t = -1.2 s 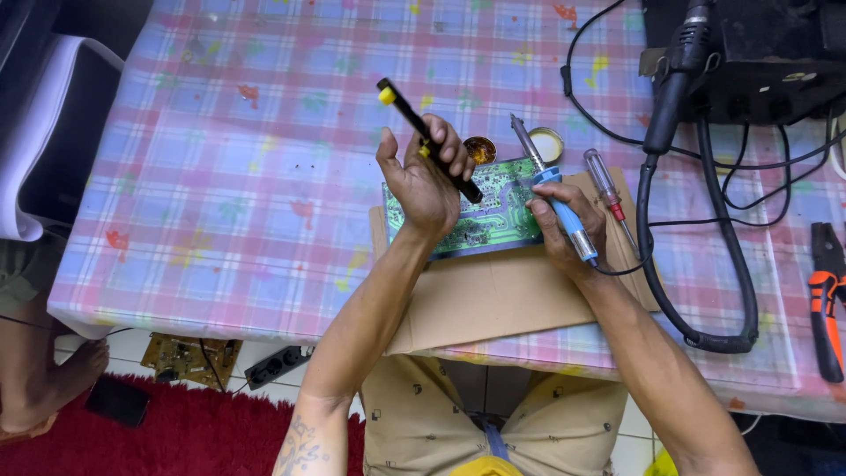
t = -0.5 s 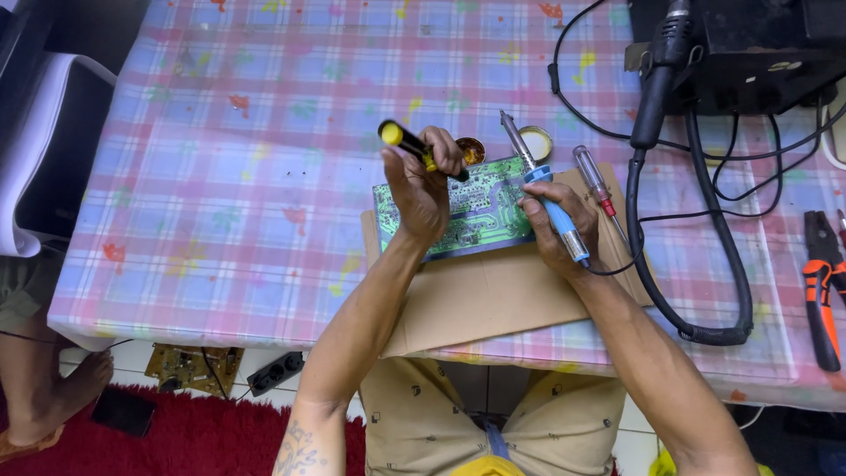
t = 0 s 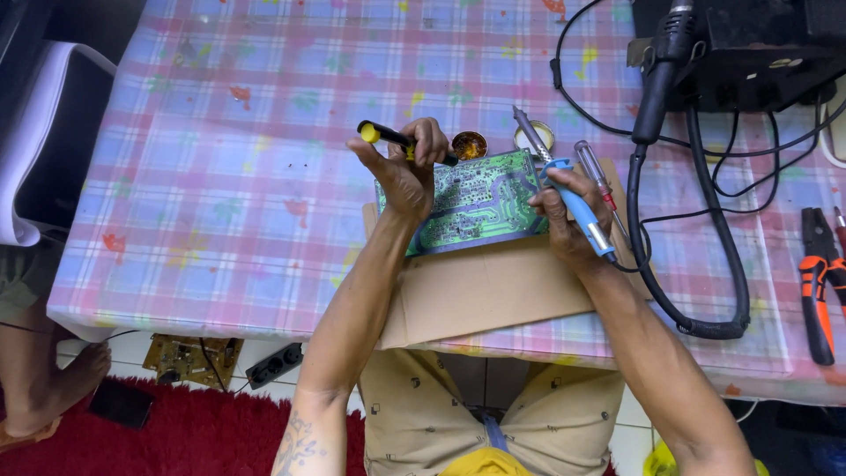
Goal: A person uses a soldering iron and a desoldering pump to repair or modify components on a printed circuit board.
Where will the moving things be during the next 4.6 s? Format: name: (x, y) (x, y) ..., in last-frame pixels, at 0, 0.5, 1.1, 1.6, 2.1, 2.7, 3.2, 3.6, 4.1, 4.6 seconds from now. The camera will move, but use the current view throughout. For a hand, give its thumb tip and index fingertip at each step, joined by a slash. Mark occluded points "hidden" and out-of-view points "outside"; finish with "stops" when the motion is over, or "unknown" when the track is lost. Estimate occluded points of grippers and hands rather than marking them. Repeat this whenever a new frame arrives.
black and yellow desoldering pump: (410, 145) (417, 140) (423, 146) (425, 148) (428, 149) stops
blue-handled soldering iron: (564, 186) (549, 205) (572, 227) (568, 226) (570, 218) (570, 221) (568, 225) (569, 226) (570, 223) (561, 230)
left hand: (346, 149)/(418, 164) (397, 115)/(426, 152) (406, 124)/(434, 155) (406, 128)/(436, 158) (407, 127)/(441, 160) (402, 127)/(440, 162) (405, 128)/(443, 164) (402, 129)/(440, 165) (404, 131)/(442, 168) (411, 131)/(443, 167)
right hand: (547, 190)/(549, 173) (534, 219)/(537, 190) (569, 223)/(566, 209) (565, 222)/(562, 210) (571, 211)/(565, 204) (568, 221)/(562, 207) (561, 225)/(558, 210) (557, 221)/(561, 213) (559, 213)/(562, 209) (552, 227)/(555, 223)

